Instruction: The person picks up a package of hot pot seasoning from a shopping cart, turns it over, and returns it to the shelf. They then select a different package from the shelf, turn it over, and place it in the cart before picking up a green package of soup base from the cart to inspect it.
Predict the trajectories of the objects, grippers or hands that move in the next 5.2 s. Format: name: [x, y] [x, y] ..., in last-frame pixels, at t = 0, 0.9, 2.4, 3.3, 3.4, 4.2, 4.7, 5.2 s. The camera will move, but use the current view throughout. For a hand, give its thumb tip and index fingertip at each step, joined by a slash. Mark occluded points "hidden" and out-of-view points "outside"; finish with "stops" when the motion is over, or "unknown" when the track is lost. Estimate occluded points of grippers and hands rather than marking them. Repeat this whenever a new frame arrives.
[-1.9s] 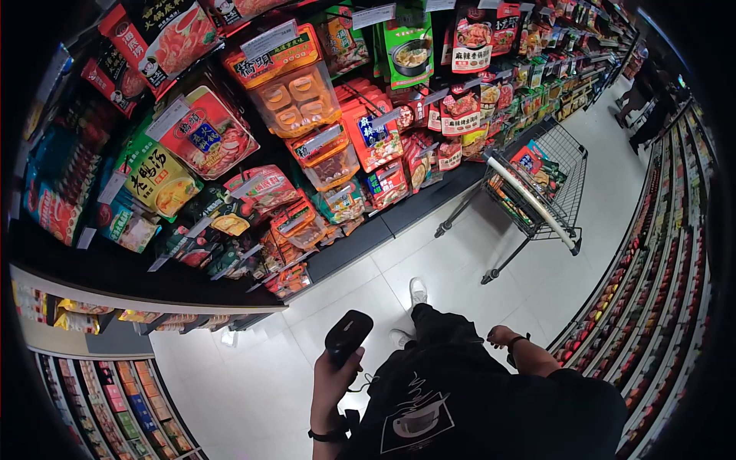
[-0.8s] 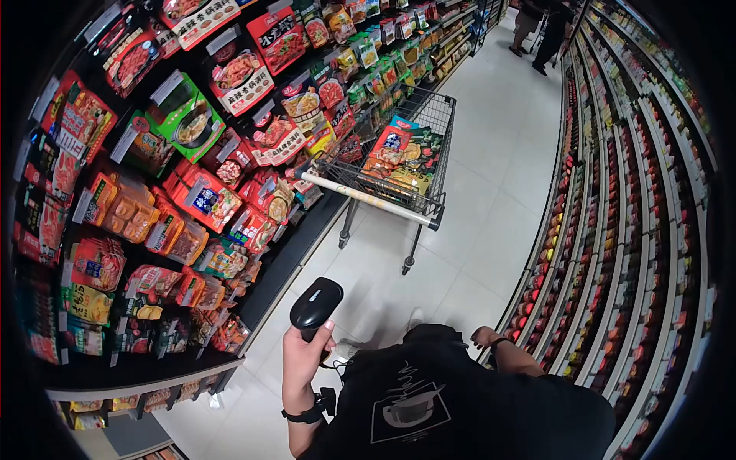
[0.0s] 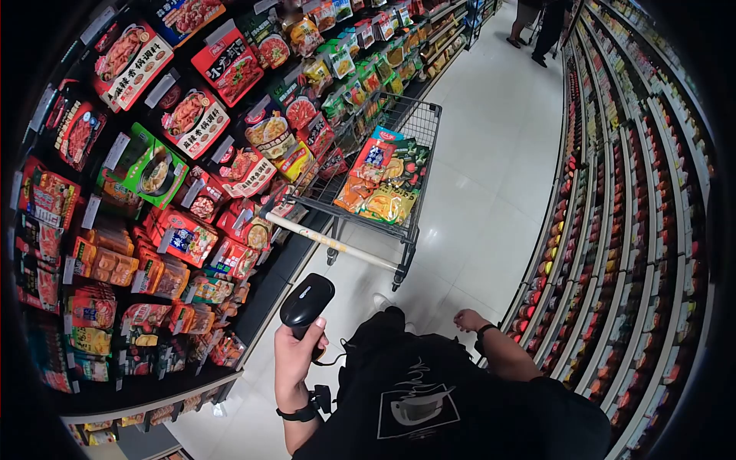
black handheld barcode scanner: [306, 304] [281, 250] [334, 223] [336, 256] [335, 257] [332, 421] outside [244, 412]
red spicy fish seasoning packet: [373, 161] [373, 161] [374, 166] [372, 149] [374, 148] [307, 195] [249, 302] [222, 279]
left hand: [322, 320]/[320, 320] [295, 256]/[297, 261] [351, 215]/[346, 233] [354, 245]/[345, 263] [351, 247]/[346, 262] [351, 417]/[352, 417] [352, 455]/[352, 454] [258, 413]/[261, 415]
right hand: [455, 321]/[455, 322] [431, 169]/[427, 171] [375, 182]/[379, 185] [371, 153]/[372, 154] [373, 151]/[372, 151] [321, 180]/[315, 181] [248, 288]/[244, 287] [214, 279]/[210, 299]

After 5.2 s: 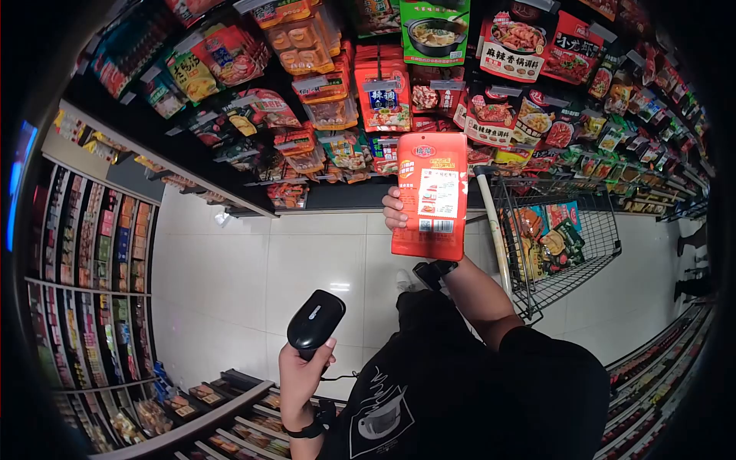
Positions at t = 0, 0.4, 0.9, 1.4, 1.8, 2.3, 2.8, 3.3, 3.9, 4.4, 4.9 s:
black handheld barcode scanner: [315, 323] [344, 225] [315, 211] [262, 214] [241, 224] [208, 240] [225, 198] [258, 153] [264, 151] [260, 158] [261, 159]
red spicy fish seasoning packet: [431, 195] [411, 162] [395, 165] [368, 173] [381, 174] [363, 162] [388, 145] [389, 114] stops
left hand: [333, 340]/[330, 341] [351, 247]/[348, 247] [315, 231]/[317, 230] [265, 230]/[266, 233] [246, 238]/[248, 241] [213, 251]/[217, 251] [230, 209]/[232, 213] [265, 161]/[264, 168] [271, 158]/[269, 165] [268, 164]/[266, 172] [268, 164]/[266, 172]
right hand: [423, 185]/[400, 195] [406, 156]/[380, 163] [387, 155]/[363, 158] [385, 166]/[380, 168] [395, 170]/[392, 173] [375, 162]/[380, 162] [401, 142]/[402, 144] [402, 109]/[399, 108] [403, 107]/[399, 106] [399, 111]/[396, 111] [406, 111]/[402, 110]

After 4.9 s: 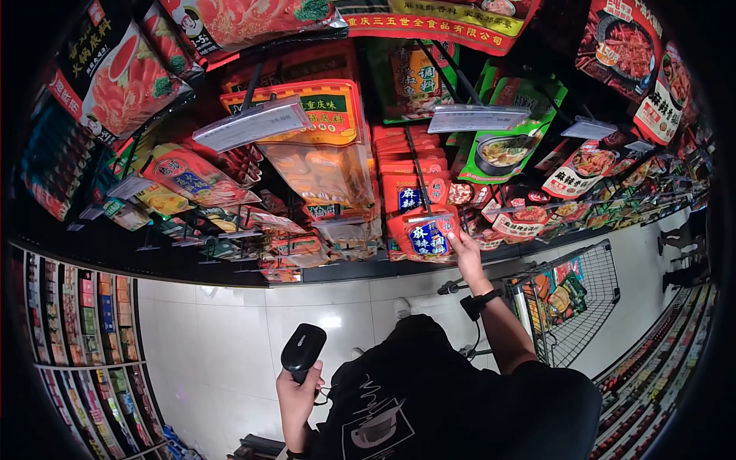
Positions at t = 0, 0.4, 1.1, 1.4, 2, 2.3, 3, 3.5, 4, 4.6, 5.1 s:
black handheld barcode scanner: [302, 351] [303, 349] [303, 345] [307, 340] [331, 322] [336, 328] [358, 341] [403, 377] [461, 419] outside [542, 459]
red spicy fish seasoning packet: [427, 236] [425, 232] [421, 228] [415, 208] stops
left hand: [319, 363]/[314, 366] [318, 362]/[314, 367] [318, 357]/[314, 364] [323, 353]/[318, 358] [346, 334]/[342, 338] [351, 339]/[346, 344] [370, 359]/[363, 357] [400, 397]/[395, 389] [451, 434]/[446, 424] outside outside
right hand: [449, 235]/[443, 229] [449, 231]/[443, 226] [443, 225]/[437, 220] [434, 202]/[429, 201] [423, 233]/[430, 230] [406, 220]/[413, 218] [450, 293]/[448, 291] [462, 408]/[457, 407] [418, 452]/[417, 446] outside outside

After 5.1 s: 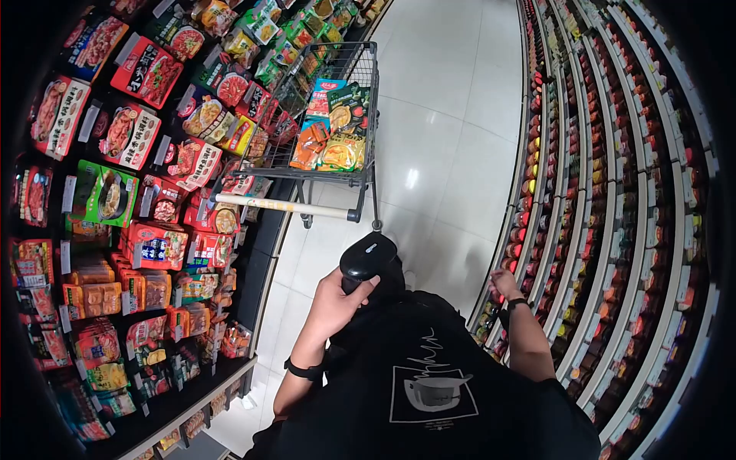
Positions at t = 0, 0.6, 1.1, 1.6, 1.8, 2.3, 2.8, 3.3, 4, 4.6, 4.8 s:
black handheld barcode scanner: [368, 260] [342, 168] [316, 175] [317, 131] [319, 125] [318, 109] [326, 119] [344, 182] [400, 206] [443, 305] [436, 340]
dark green duck soup base pouch: [347, 110] [347, 110] [347, 110] [348, 107] [348, 109] [346, 110] [332, 87] [287, 67] [293, 164] [328, 260] [325, 296]
left hand: [377, 281]/[371, 277] [351, 178]/[349, 182] [330, 171]/[330, 183] [331, 118]/[336, 131] [331, 110]/[339, 122] [332, 94]/[339, 105] [341, 105]/[346, 118] [364, 166]/[366, 177] [427, 192]/[420, 200] [462, 287]/[458, 291] [450, 324]/[451, 325]
right hand: [493, 274]/[490, 274] [488, 183]/[487, 185] [371, 70]/[368, 74] [350, 104]/[352, 105] [363, 114]/[350, 111] [352, 118]/[342, 112] [330, 81]/[330, 82] [277, 44]/[274, 57] [297, 167]/[306, 182] [320, 278]/[336, 288] [296, 277]/[308, 283]

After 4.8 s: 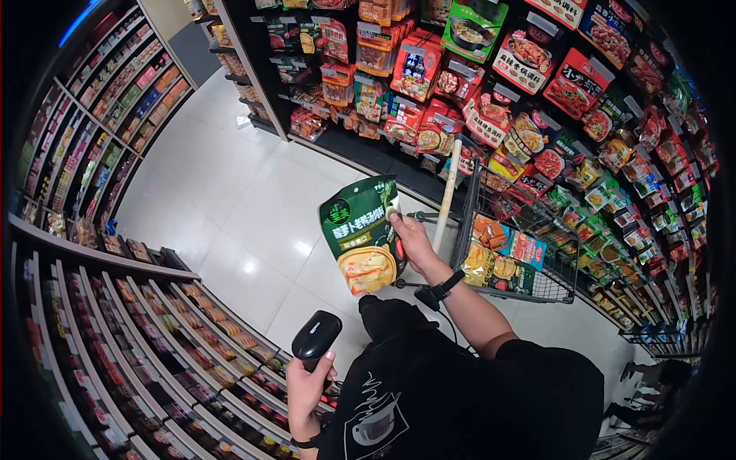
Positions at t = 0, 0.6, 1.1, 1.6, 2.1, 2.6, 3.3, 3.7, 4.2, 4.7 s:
black handheld barcode scanner: [316, 337] [252, 216] [250, 184] [229, 170] [208, 170] [204, 169] [212, 161] [227, 147] [215, 152] [178, 137]
dark green duck soup base pouch: [363, 236] [345, 165] [321, 158] [301, 163] [290, 140] [280, 136] [297, 137] [325, 136] [300, 128] [254, 100]
left hand: [331, 352]/[329, 352] [260, 230]/[259, 235] [252, 197]/[251, 202] [226, 182]/[226, 187] [204, 181]/[205, 184] [199, 180]/[200, 184] [210, 170]/[210, 176] [226, 156]/[225, 162] [218, 158]/[217, 164] [179, 141]/[181, 145]
right hand: [391, 215]/[380, 224] [368, 152]/[358, 158] [339, 146]/[337, 160] [314, 153]/[321, 164] [306, 132]/[301, 138] [294, 129]/[289, 135] [314, 128]/[307, 134] [341, 126]/[334, 132] [315, 114]/[309, 123] [263, 84]/[260, 91]

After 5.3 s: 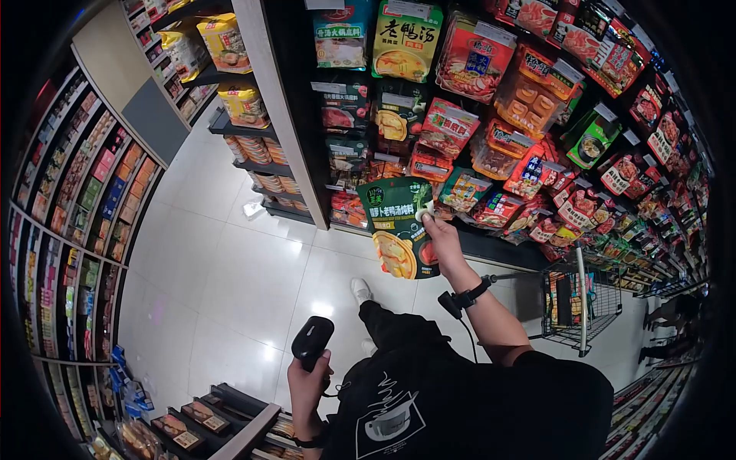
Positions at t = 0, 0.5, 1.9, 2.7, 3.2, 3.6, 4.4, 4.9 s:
black handheld barcode scanner: [312, 340] [267, 243] [263, 139] [299, 129] [301, 129] [295, 131] [309, 161] [404, 206]
dark green duck soup base pouch: [400, 228] [387, 155] [389, 130] [392, 133] [391, 132] [395, 122] stops
left hand: [327, 353]/[324, 352] [279, 252]/[278, 258] [262, 146]/[259, 151] [300, 136]/[295, 142] [301, 136]/[297, 142] [298, 137]/[292, 145] [301, 169]/[299, 172] [394, 215]/[390, 212]
right hand: [426, 215]/[415, 221] [408, 144]/[401, 147] [410, 126]/[407, 128] [417, 128]/[409, 133] [416, 128]/[410, 129] [415, 115]/[411, 121] [377, 328]/[372, 332] [376, 364]/[370, 365]

